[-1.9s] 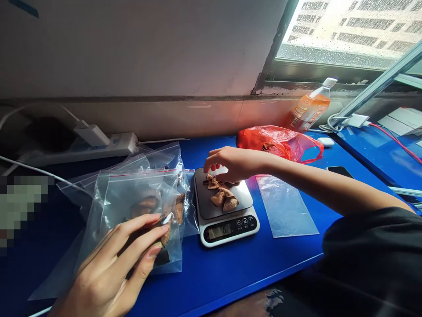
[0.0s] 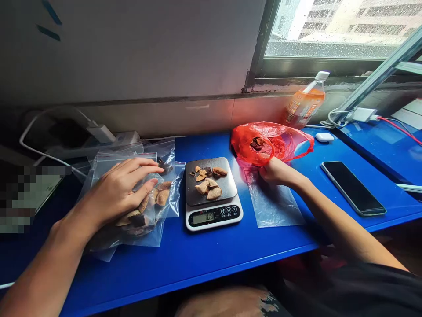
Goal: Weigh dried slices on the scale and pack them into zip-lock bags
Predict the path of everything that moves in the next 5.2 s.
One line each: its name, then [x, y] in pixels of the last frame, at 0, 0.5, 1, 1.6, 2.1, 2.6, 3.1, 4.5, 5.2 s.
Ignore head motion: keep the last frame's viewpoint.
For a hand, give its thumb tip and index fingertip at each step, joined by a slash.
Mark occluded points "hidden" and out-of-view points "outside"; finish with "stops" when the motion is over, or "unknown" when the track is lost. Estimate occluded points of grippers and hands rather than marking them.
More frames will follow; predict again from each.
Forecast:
clear zip-lock bag with red seal: [274, 198] [276, 222] [170, 224] [172, 249] [176, 280] [177, 276] [180, 279] [166, 227] [157, 229]
bunch of large dried slices: [210, 186] [210, 186] [210, 186] [210, 186] [210, 186] [210, 186] [210, 186] [210, 186] [204, 195]
left hand: [155, 179]/[162, 172] [169, 225]/[197, 217] [187, 176]/[197, 180] [190, 212]/[197, 201] [195, 221]/[200, 205] [195, 222]/[202, 211] [194, 225]/[198, 230] [194, 243]/[190, 192] [193, 227]/[176, 175]
right hand: [264, 171]/[251, 166] [283, 181]/[279, 183] [213, 189]/[208, 176] [205, 226]/[200, 206] [200, 237]/[203, 219] [208, 233]/[200, 218] [202, 231]/[207, 229] [225, 176]/[227, 162] [199, 199]/[196, 179]

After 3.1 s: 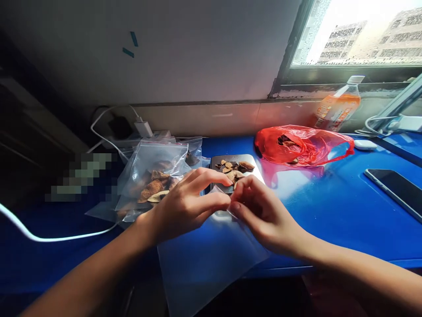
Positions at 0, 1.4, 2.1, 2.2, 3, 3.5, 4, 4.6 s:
clear zip-lock bag with red seal: [208, 251] [198, 192] [191, 192] [188, 190] [179, 189] stops
bunch of small dried slice pieces: [226, 166] [226, 166] [226, 166] [226, 166] [226, 166] [223, 166] [228, 164] [234, 157]
left hand: [222, 202]/[226, 208] [220, 225]/[225, 161] [219, 207]/[210, 149] [218, 206]/[207, 146] [218, 201]/[203, 145] [216, 197]/[201, 143] [217, 198]/[203, 146] [216, 196]/[201, 143]
right hand: [231, 209]/[237, 206] [252, 164]/[255, 151] [228, 177]/[228, 155] [233, 179]/[236, 156] [226, 164]/[225, 156] [226, 168]/[219, 173] [231, 169]/[232, 172] [241, 157]/[232, 160]

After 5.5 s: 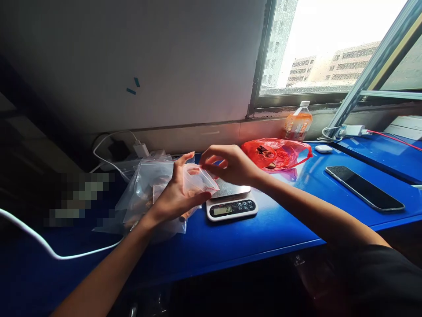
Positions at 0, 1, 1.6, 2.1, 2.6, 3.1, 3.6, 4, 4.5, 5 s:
clear zip-lock bag with red seal: hidden [192, 191] [192, 188] [194, 188] [194, 188] [181, 194] [210, 197] [210, 203] stops
bunch of large dried slices: hidden hidden hidden hidden hidden [173, 217] [212, 205] [211, 218] [214, 217] [212, 221]
right hand: [206, 165]/[204, 166] [229, 173]/[226, 174] [229, 161]/[225, 163] [231, 173]/[230, 175] [280, 130]/[274, 128] [210, 187]/[205, 167] [221, 176]/[228, 175] [223, 191]/[230, 185] [224, 193]/[233, 171] [227, 188]/[236, 163]

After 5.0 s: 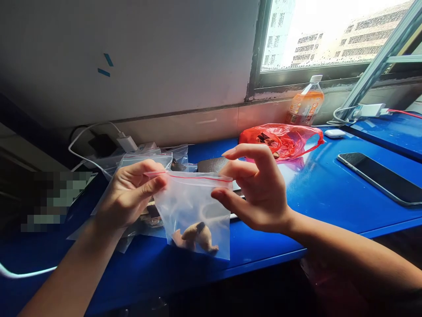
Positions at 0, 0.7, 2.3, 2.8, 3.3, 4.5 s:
clear zip-lock bag with red seal: [196, 214] [203, 216] [198, 204] [145, 170] [119, 153] [134, 163]
bunch of large dried slices: [195, 238] [201, 241] [197, 225] [149, 187] [124, 167] hidden
left hand: [165, 179]/[162, 185] [173, 179]/[170, 180] [165, 173]/[164, 171] unknown
right hand: [213, 193]/[226, 158] [221, 181]/[216, 162] [224, 166]/[223, 151] [312, 111]/[316, 103] [303, 131]/[295, 125] [284, 143]/[276, 141]

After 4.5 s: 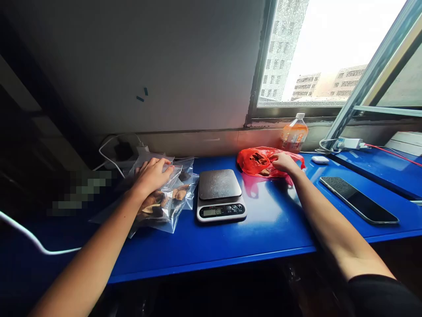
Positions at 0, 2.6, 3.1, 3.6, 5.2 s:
right hand: [276, 166]/[270, 163] [268, 164]/[269, 167] [269, 164]/[272, 170] unknown

